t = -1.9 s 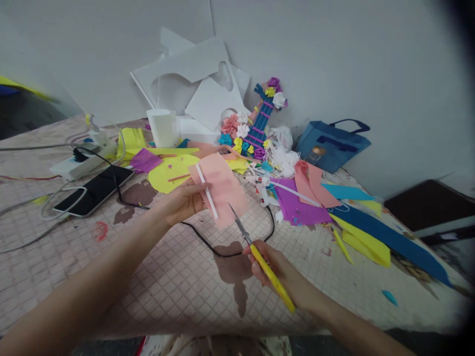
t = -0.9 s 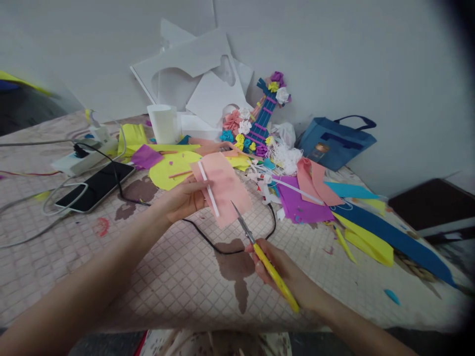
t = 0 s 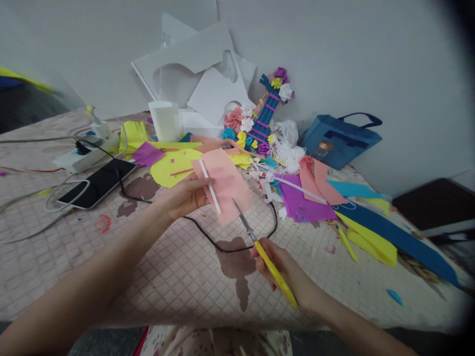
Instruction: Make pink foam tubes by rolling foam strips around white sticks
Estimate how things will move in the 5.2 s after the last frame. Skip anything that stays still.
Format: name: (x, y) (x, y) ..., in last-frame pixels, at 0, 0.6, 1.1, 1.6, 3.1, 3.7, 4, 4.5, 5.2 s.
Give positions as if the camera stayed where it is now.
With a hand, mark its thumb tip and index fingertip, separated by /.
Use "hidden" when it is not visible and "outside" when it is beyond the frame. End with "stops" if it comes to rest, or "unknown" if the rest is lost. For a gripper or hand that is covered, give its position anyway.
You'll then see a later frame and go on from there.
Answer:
yellow and red scissors: (258, 246) (256, 245) (255, 242) (253, 239) (250, 237) (247, 231) (246, 231) (245, 231) (244, 227)
pink foam strip: (215, 187) (216, 187) (216, 190) (217, 192) (217, 194) (217, 196) stops
white stick: (211, 187) (211, 188) (213, 190) (213, 190) (213, 193) (214, 194) stops
pink foam sheet remainder: (234, 178) (235, 179) (236, 181) (235, 182) (238, 184) (237, 185) (237, 186) (237, 186) (239, 190)
left hand: (214, 182)/(217, 175) (215, 183)/(218, 176) (217, 186)/(221, 179) (217, 186)/(221, 180) (218, 187)/(223, 183) (220, 188)/(226, 185) (220, 188)/(227, 184) (220, 188)/(227, 185) (222, 190)/(227, 190)
right hand: (250, 256)/(258, 259) (248, 259)/(253, 261) (246, 256)/(250, 257) (244, 252)/(249, 255) (243, 248)/(245, 250) (239, 238)/(243, 245) (240, 237)/(242, 245) (235, 241)/(241, 247) (237, 234)/(238, 243)

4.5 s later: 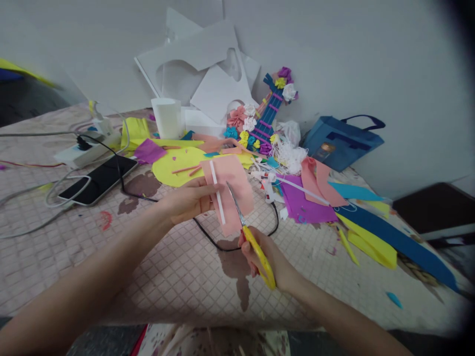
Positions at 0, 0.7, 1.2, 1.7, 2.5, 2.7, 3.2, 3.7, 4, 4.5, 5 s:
yellow and red scissors: (247, 231) (246, 227) (243, 225) (244, 222) (242, 216) (240, 216) (243, 223) (242, 223) (234, 220) (230, 220) (225, 209)
pink foam strip: (220, 197) (222, 198) (222, 199) (223, 203) (223, 204) (222, 204) (215, 194) (194, 178) (196, 183) (197, 183) (199, 186)
white stick: (217, 193) (219, 195) (219, 196) (220, 199) (220, 201) (220, 201) (212, 190) (189, 175) (192, 179) (193, 179) (196, 181)
pink foam sheet remainder: (240, 186) (242, 190) (242, 190) (243, 194) (240, 192) (240, 192) (226, 175) (215, 169) (220, 170) (224, 168) (227, 169)
left hand: (223, 187)/(231, 185) (225, 190)/(230, 190) (225, 190)/(229, 190) (228, 195)/(233, 192) (228, 197)/(233, 196) (229, 196)/(233, 196) (222, 189)/(225, 188) (198, 175)/(207, 163) (200, 175)/(210, 165) (200, 176)/(210, 163) (203, 178)/(213, 169)
right hand: (238, 241)/(242, 247) (240, 233)/(240, 243) (232, 231)/(237, 239) (238, 228)/(237, 238) (234, 223)/(235, 231) (232, 222)/(235, 230) (243, 231)/(231, 237) (245, 239)/(230, 238) (232, 231)/(221, 235) (227, 230)/(219, 234) (215, 218)/(213, 220)

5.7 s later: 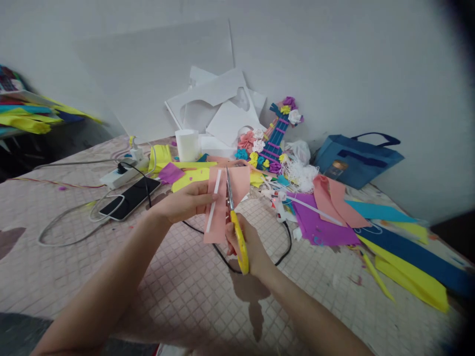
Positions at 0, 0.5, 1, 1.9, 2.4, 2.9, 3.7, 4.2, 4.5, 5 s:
yellow and red scissors: (234, 217) (234, 216) (236, 216) (261, 215) (277, 237) (329, 251) (327, 237) stops
pink foam strip: (216, 206) (219, 207) (222, 208) (228, 221) (234, 204) (240, 211) (250, 223) (249, 228) stops
white stick: (214, 201) (218, 202) (221, 204) (226, 217) (232, 200) (237, 208) (246, 222) (249, 230) stops
pink foam sheet remainder: (240, 185) (242, 185) (241, 191) (241, 206) (233, 194) (225, 182) stops
left hand: (221, 197)/(227, 191) (225, 200)/(233, 194) (228, 201)/(233, 197) (233, 212)/(239, 211) (237, 197)/(244, 193) unknown
right hand: (221, 219)/(227, 227) (221, 223)/(225, 227) (223, 218)/(229, 228) (257, 215)/(253, 228) (273, 246)/(275, 248) (322, 253)/(328, 248) (260, 237)/(255, 234) (263, 238)/(263, 237) (263, 237)/(261, 230) (266, 236)/(262, 230)

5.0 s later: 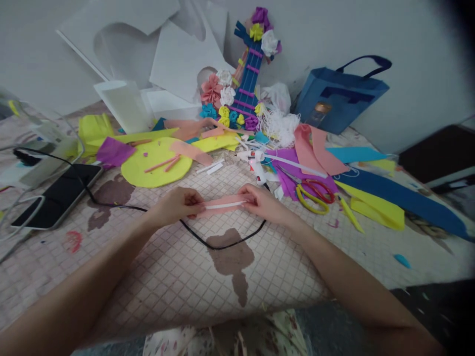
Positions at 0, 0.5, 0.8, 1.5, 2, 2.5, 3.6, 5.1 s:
white stick: (224, 206) (221, 207) (220, 209) (218, 211) (218, 214) (220, 213) (226, 207) (204, 216)
left hand: (207, 210)/(203, 210) (202, 214)/(197, 213) (201, 213)/(196, 215) (200, 213)/(195, 217) (198, 216)/(195, 215) (200, 203)/(200, 203) (206, 211)/(211, 212) (204, 211)/(210, 212)
right hand: (245, 204)/(240, 199) (244, 208)/(241, 197) (243, 206)/(241, 205) (243, 206)/(240, 205) (242, 208)/(240, 207) (242, 207)/(239, 205) (243, 204)/(241, 205) (249, 169)/(256, 172)

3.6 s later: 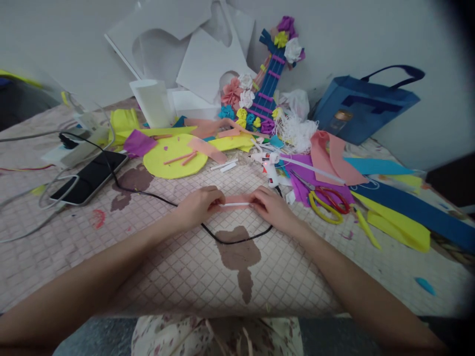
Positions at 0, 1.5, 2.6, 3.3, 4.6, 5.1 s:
white hot glue gun: (270, 166) (271, 164) (249, 211) (244, 210) (286, 208) (300, 199)
right hand: (254, 204)/(252, 205) (263, 170)/(269, 174) (248, 229)/(244, 225) (243, 225)/(239, 221) (281, 222)/(295, 232) (293, 213)/(309, 227)

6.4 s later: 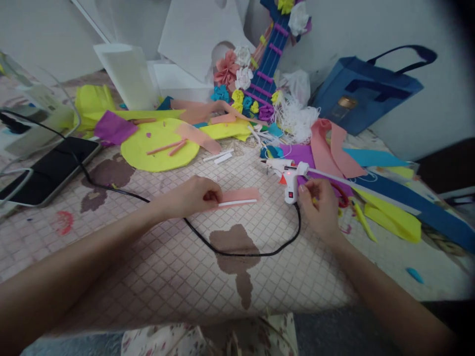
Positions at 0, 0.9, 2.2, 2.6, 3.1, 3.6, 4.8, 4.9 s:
right hand: (299, 189)/(301, 188) (254, 201)/(250, 203) (258, 205)/(251, 206) (256, 206)/(251, 206) (256, 203)/(250, 201) stops

